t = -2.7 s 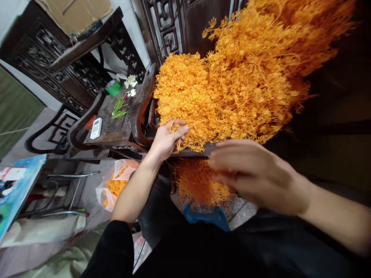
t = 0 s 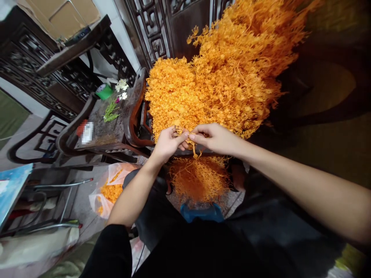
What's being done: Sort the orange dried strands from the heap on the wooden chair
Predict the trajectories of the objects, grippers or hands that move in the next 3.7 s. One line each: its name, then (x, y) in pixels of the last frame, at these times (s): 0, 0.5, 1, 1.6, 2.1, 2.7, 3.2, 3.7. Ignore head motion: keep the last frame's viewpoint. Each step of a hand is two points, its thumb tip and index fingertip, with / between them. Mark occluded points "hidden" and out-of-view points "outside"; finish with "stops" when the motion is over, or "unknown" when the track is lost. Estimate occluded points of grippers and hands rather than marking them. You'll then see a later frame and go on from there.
orange dried sprig: (191, 144) (194, 143) (198, 145) (195, 146) (193, 143) (191, 147) (188, 154) (196, 182)
left hand: (197, 132)/(187, 134) (199, 144)/(191, 147) (200, 145)/(199, 141) (191, 137)/(192, 146) (192, 136)/(193, 142) (194, 149)/(191, 159) (194, 162)/(189, 168) (197, 182)/(190, 185)
right hand: (188, 139)/(194, 143) (204, 134)/(205, 135) unknown

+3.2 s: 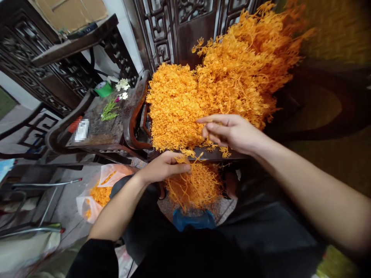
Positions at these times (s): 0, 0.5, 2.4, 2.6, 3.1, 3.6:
orange dried sprig: (188, 161) (195, 190) (194, 172) (202, 186) hidden hidden
left hand: (195, 170)/(188, 175) (196, 190)/(188, 193) (189, 191)/(190, 194) (191, 186)/(192, 189) (189, 187)/(191, 185) (183, 184)/(184, 180)
right hand: (205, 124)/(199, 124) (222, 114)/(229, 120) unknown

